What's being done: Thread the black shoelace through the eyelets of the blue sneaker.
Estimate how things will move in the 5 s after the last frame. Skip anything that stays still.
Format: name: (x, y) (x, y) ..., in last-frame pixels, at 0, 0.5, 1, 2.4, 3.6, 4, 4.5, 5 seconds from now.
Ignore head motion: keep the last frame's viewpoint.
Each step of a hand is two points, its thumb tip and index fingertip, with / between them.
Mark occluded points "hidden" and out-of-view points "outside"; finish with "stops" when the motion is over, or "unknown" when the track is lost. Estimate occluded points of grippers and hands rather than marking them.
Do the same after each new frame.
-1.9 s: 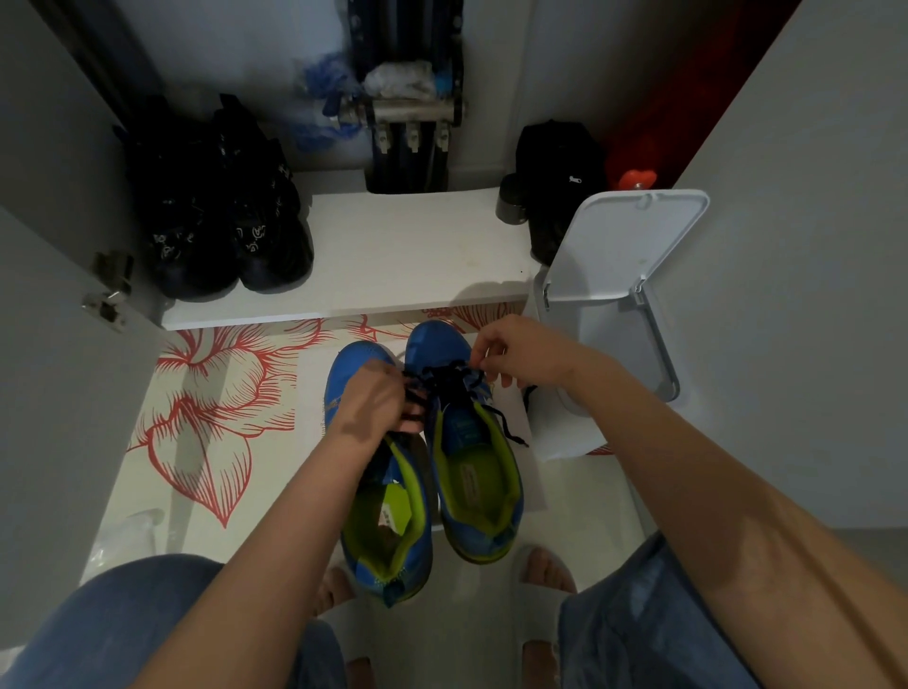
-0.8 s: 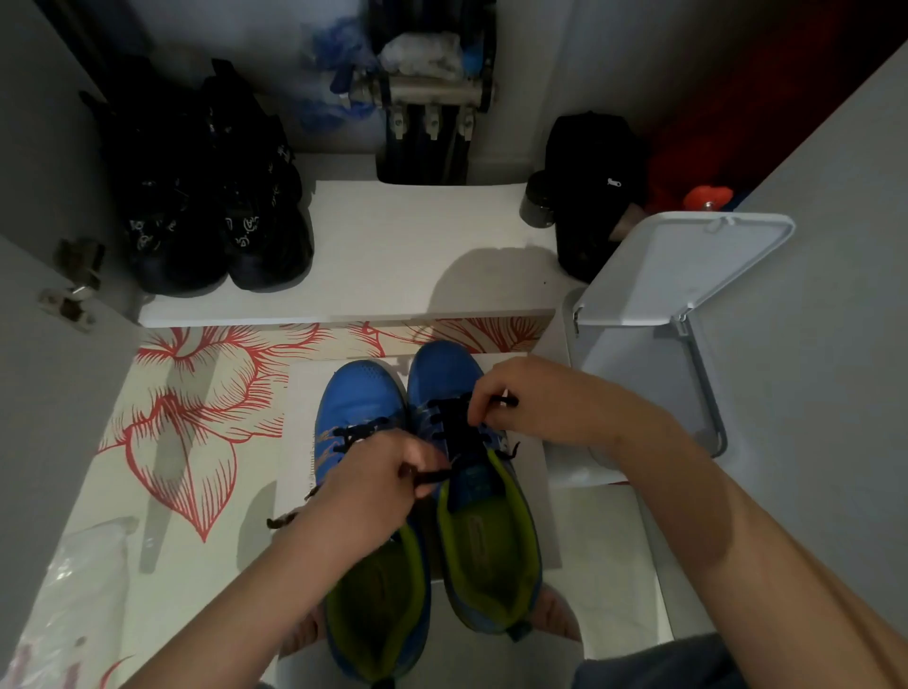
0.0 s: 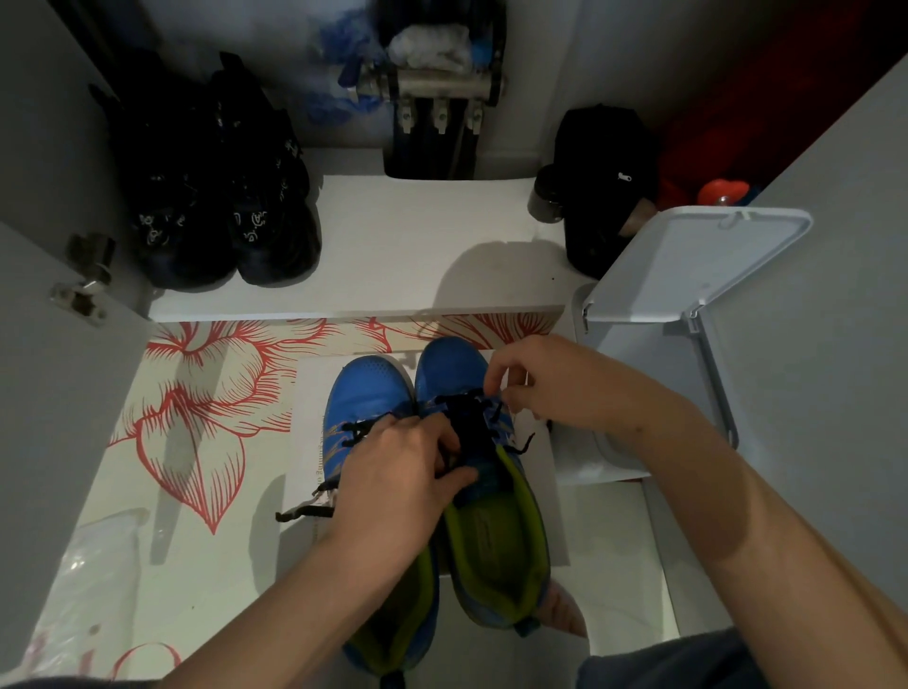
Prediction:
black shoelace: (467, 415) (463, 397) (483, 395) (463, 344) (475, 352) (467, 388) (444, 379) (469, 410)
left hand: (489, 451)/(465, 425) (435, 380)/(452, 377) (495, 419)/(485, 432) (405, 349)/(421, 351) (426, 335)/(445, 346) (418, 346)/(432, 347) (417, 379)/(424, 374) (471, 467)/(428, 451)
right hand: (502, 388)/(482, 392) (472, 419)/(495, 430) (470, 379)/(463, 380) (505, 279)/(470, 247) (522, 322)/(501, 318) (507, 332)/(484, 341) (465, 446)/(454, 436) (505, 404)/(506, 405)

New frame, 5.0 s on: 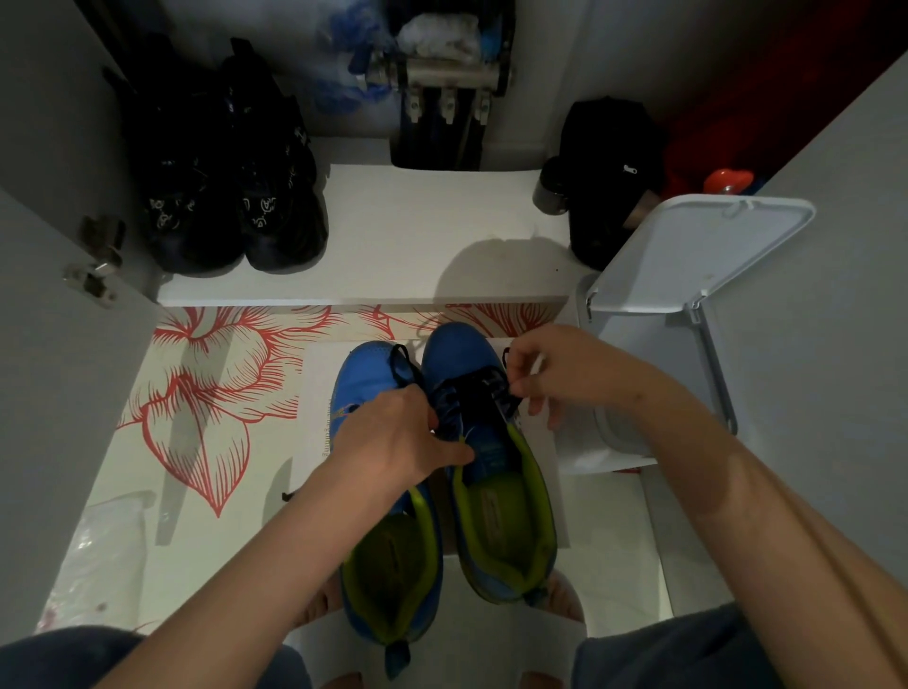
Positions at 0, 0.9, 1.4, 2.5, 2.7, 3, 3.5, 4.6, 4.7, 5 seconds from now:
black shoelace: (474, 393) (462, 392) (508, 385) (469, 381) (484, 387) (479, 393) (477, 398) (454, 401) (452, 403) (469, 406)
left hand: (475, 449)/(433, 433) (473, 445)/(434, 441) (471, 444)/(433, 438) (445, 365)/(451, 345) (461, 361)/(456, 343) (449, 364)/(448, 350) (439, 359)/(445, 379) (444, 421)/(448, 426) (445, 421)/(451, 423) (394, 355)/(407, 363)
right hand: (509, 388)/(510, 389) (465, 422)/(460, 397) (542, 362)/(537, 357) (469, 387)/(420, 323) (489, 367)/(467, 357) (482, 375)/(457, 350) (465, 382)/(466, 376) (459, 426)/(454, 412) (464, 429)/(454, 405) (464, 385)/(452, 375)

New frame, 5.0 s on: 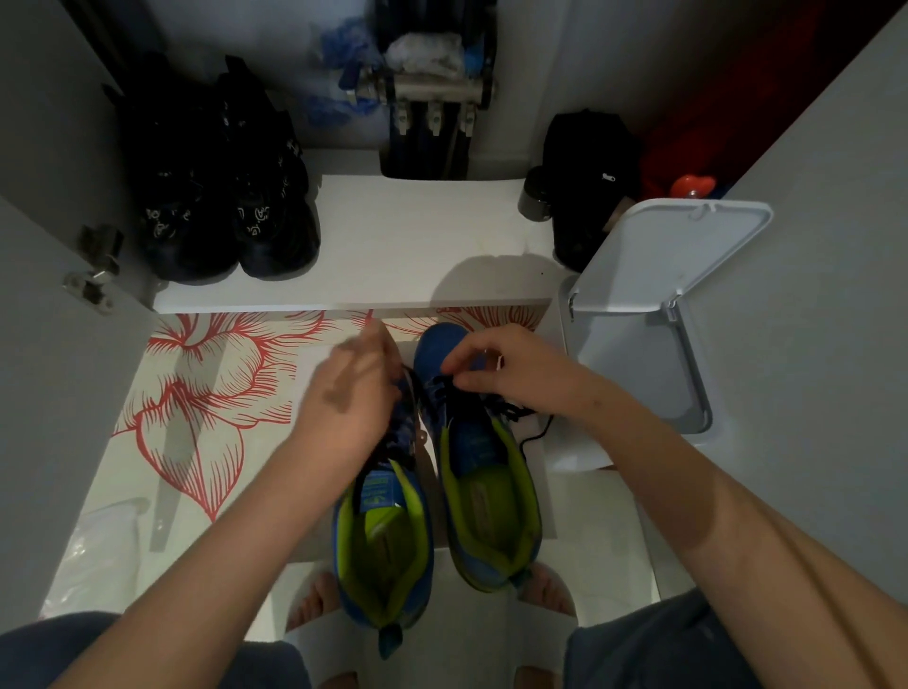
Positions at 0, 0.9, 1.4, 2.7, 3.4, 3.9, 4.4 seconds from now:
black shoelace: (457, 401) (411, 364) (435, 359) (466, 389) (469, 386) (507, 406) (529, 402)
left hand: (385, 353)/(397, 361) (375, 304)/(396, 328) (406, 288)/(445, 324) (487, 415)/(494, 422) (500, 408)/(502, 405) (473, 439)/(425, 457) (464, 436)/(426, 445)
right hand: (452, 381)/(440, 371) (463, 267)/(447, 270) (425, 348)/(418, 349) (528, 431)/(525, 428) (511, 420)/(513, 426) (532, 300)/(530, 320) (611, 317)/(607, 330)

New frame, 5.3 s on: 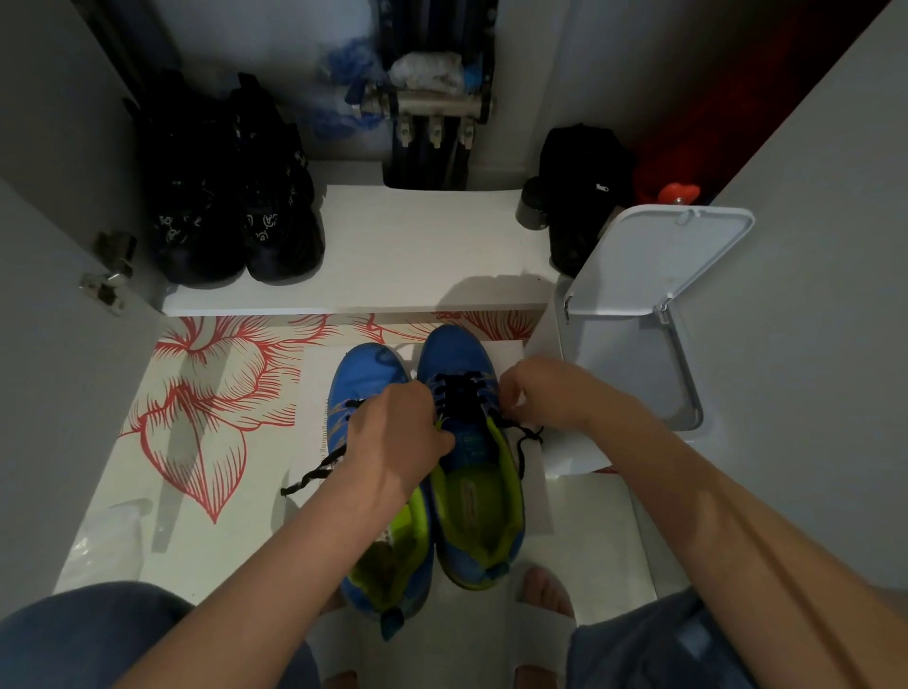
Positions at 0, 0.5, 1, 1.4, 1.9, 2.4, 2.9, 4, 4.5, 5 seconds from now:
black shoelace: (475, 401) (493, 396) (473, 351) (466, 347) (472, 377) (465, 396) (447, 396) (414, 413) (461, 399) (478, 404)
left hand: (439, 422)/(419, 439) (438, 423)/(423, 444) (481, 366)/(455, 348) (454, 365)/(461, 373) (455, 361)/(434, 343) (453, 382)/(425, 402) (429, 432)/(436, 430) (221, 239)/(235, 237) (399, 276)/(424, 277) (495, 419)/(495, 410)
right hand: (511, 405)/(513, 409) (513, 352)/(520, 370) (473, 277)/(447, 265) (497, 309)/(489, 289) (470, 390)/(424, 365) (465, 401)/(462, 398) (441, 418)/(441, 411) (475, 452)/(511, 456) (487, 457)/(507, 450) (514, 447)/(514, 442)

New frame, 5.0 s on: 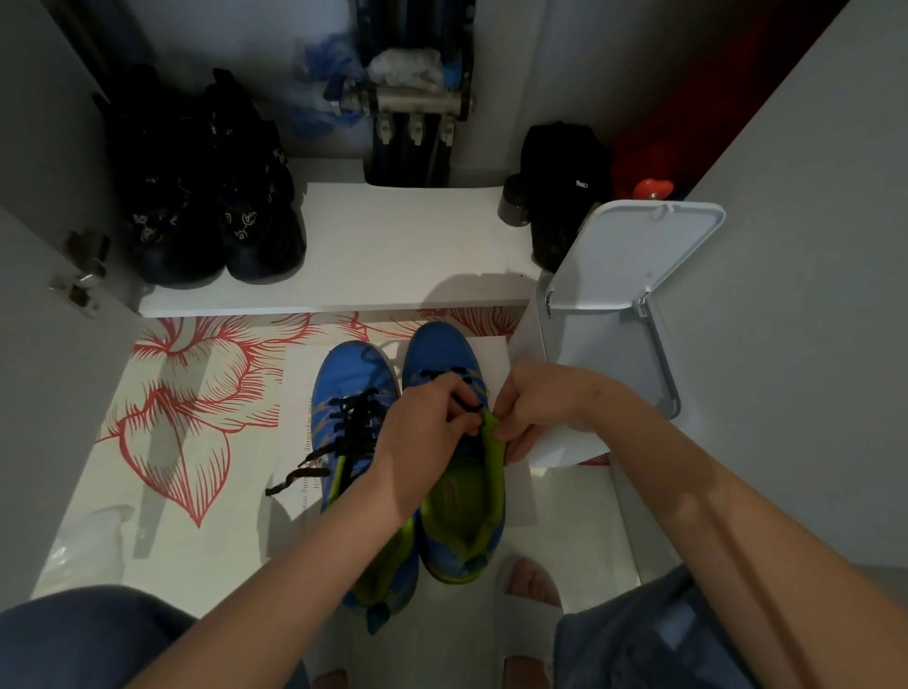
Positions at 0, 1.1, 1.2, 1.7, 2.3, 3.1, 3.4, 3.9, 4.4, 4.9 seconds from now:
black shoelace: (461, 399) (468, 403) (468, 404) (473, 405) (479, 405) (499, 413) (501, 416) (467, 398) (481, 393) (467, 354)
left hand: (478, 414)/(478, 405) (488, 419)/(477, 404) (486, 417)/(477, 402) (480, 413)/(484, 398) (480, 416)/(487, 375) (448, 442)/(407, 442) (441, 436)/(406, 409) (425, 420)/(406, 434) (425, 411)/(411, 432) (480, 390)/(497, 389)
right hand: (498, 440)/(498, 436) (498, 441)/(491, 439) (501, 435)/(493, 437) (501, 437)/(500, 436) (495, 433)/(493, 427) (548, 269)/(543, 280) (546, 300)/(532, 321) (503, 424)/(497, 413) (491, 310)/(492, 329) (451, 291)/(434, 271)

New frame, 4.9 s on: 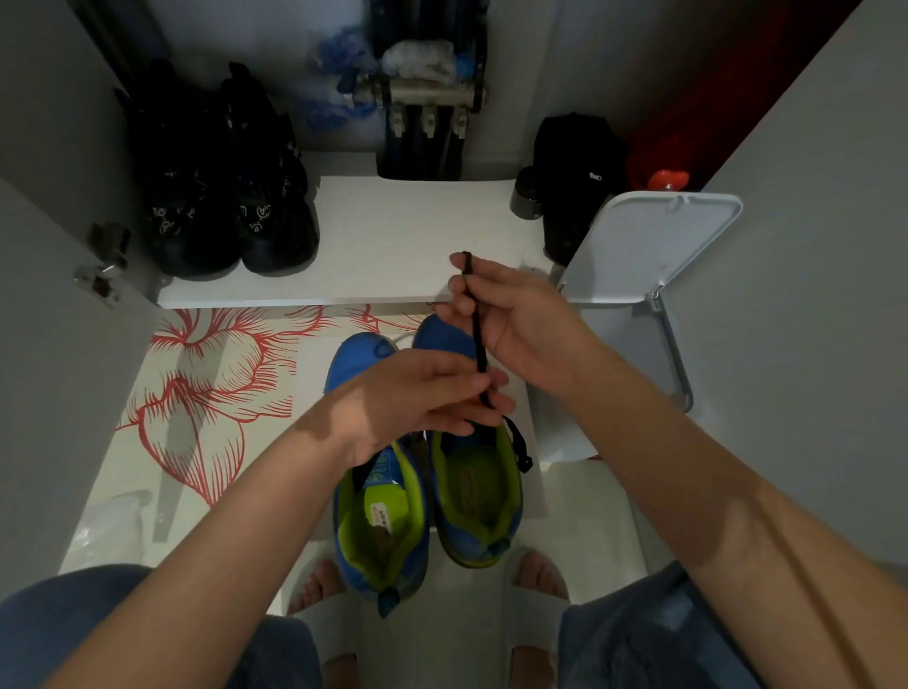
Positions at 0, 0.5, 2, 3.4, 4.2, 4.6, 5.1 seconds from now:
black shoelace: (478, 345) (459, 389) (451, 388) (454, 385) (461, 389) (459, 402) (456, 349)
blue sneaker with green lining: (470, 442) (470, 442) (468, 441) (462, 439) (464, 443) (468, 463) (468, 463)
left hand: (491, 381)/(508, 380) (466, 363)/(426, 346) (418, 430)/(430, 425) (406, 375)/(407, 380) (446, 419)/(435, 412) (394, 272)/(421, 282) (488, 175)/(518, 151)
right hand: (463, 283)/(446, 262) (454, 398)/(412, 355) (437, 429)/(435, 421) (496, 454)/(521, 438) (489, 419)/(506, 426) (498, 356)/(502, 353) (447, 341)/(434, 341)

